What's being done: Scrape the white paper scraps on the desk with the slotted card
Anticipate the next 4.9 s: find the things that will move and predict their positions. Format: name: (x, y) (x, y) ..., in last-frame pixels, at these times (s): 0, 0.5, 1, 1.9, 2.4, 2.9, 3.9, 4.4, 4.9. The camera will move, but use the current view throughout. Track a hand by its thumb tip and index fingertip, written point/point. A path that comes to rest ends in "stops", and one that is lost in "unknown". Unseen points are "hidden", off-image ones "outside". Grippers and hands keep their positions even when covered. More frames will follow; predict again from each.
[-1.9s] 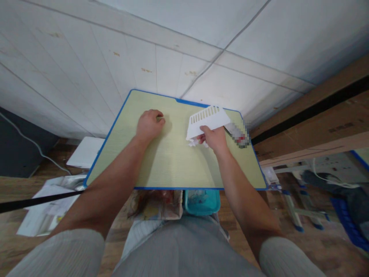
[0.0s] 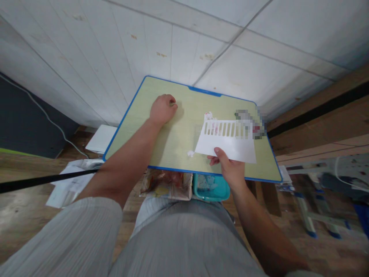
white slotted plastic card: (227, 140) (233, 139) (230, 134) (226, 139) (220, 149) (221, 150) (213, 150) stops
right hand: (213, 147)/(212, 156) (220, 143)/(218, 151) (219, 139)/(220, 147) (214, 146)/(213, 155) (207, 157)/(208, 174) (209, 157)/(208, 170) (202, 159)/(204, 177) stops

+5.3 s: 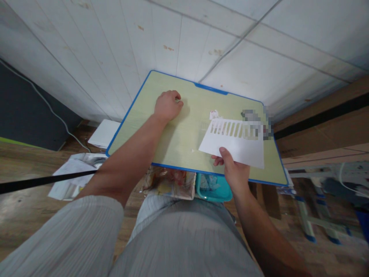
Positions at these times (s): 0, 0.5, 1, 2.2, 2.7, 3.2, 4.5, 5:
white slotted plastic card: (234, 141) (226, 140) (233, 140) (220, 146) (246, 116) (222, 90) (237, 103) (236, 97)
left hand: (179, 103)/(181, 100) (178, 103)/(181, 101) (178, 103)/(180, 100) (178, 103)/(180, 100) (178, 103)/(180, 101) (177, 103)/(179, 102) (173, 97)/(176, 95) (172, 96)/(175, 94)
right hand: (220, 145)/(219, 151) (213, 146)/(211, 156) (220, 146)/(220, 151) (207, 154)/(207, 165) (230, 121)/(230, 127) (213, 100)/(212, 101) (235, 110)/(239, 114) (228, 110)/(228, 121)

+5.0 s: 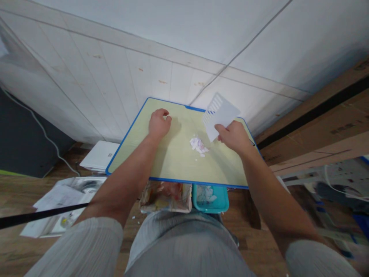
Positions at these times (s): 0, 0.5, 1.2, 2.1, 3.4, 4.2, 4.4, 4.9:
white slotted plastic card: (220, 116) (230, 146) (240, 163) (236, 156) (216, 162) (238, 149) (225, 132) (215, 129)
left hand: (167, 118)/(169, 116) (168, 119)/(170, 117) (172, 121)/(173, 116) (175, 118)/(177, 114) (177, 118)/(177, 113) (176, 119)/(178, 114) (175, 118)/(176, 114) (174, 117)/(174, 113)
right hand: (215, 127)/(216, 136) (219, 153)/(219, 161) (230, 169)/(231, 178) (221, 160)/(222, 171) (205, 171)/(204, 185) (225, 154)/(226, 157) (216, 141)/(215, 146) (210, 138)/(211, 141)

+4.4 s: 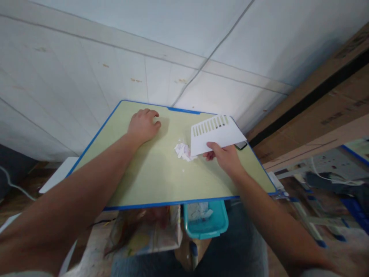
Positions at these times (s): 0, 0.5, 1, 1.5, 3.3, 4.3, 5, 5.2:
white slotted plastic card: (216, 135) (204, 132) (213, 134) (216, 164) hidden (210, 146) (205, 155) (215, 152)
pile of white paper scraps: (183, 152) (184, 153) (174, 159) stops
right hand: (206, 145)/(206, 151) (200, 142)/(201, 146) (197, 148)/(199, 157) (202, 176)/(206, 193) unknown

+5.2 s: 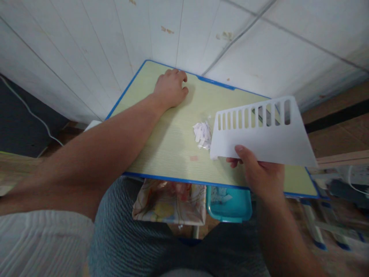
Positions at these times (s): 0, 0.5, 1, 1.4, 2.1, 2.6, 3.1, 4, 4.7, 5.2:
white slotted plastic card: (259, 133) (241, 139) (239, 146) (280, 143) (284, 147) (273, 148) (265, 146) (259, 157) (296, 160) (296, 159)
right hand: (235, 145)/(235, 159) (218, 153)/(222, 174) (217, 161)/(223, 183) (252, 149)/(254, 157) (257, 156)/(265, 162) (252, 155)/(253, 168) (240, 155)/(240, 174) (232, 168)/(237, 188) (267, 169)/(270, 170) (260, 166)/(261, 177)

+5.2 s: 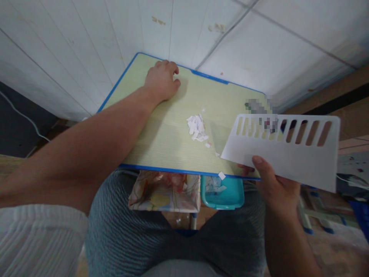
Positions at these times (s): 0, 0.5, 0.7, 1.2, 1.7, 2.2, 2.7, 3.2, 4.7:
white slotted plastic card: (283, 148) (274, 145) (271, 143) (241, 151) (257, 148) (257, 132) (266, 144) (259, 144) (235, 134)
left hand: (179, 82)/(182, 78) (179, 82)/(181, 76) (177, 82)/(180, 76) (177, 81)/(178, 75) (177, 82)/(178, 75) (179, 81)/(181, 75) (176, 81)/(177, 75) (168, 89)/(165, 81) (158, 105)/(152, 97)

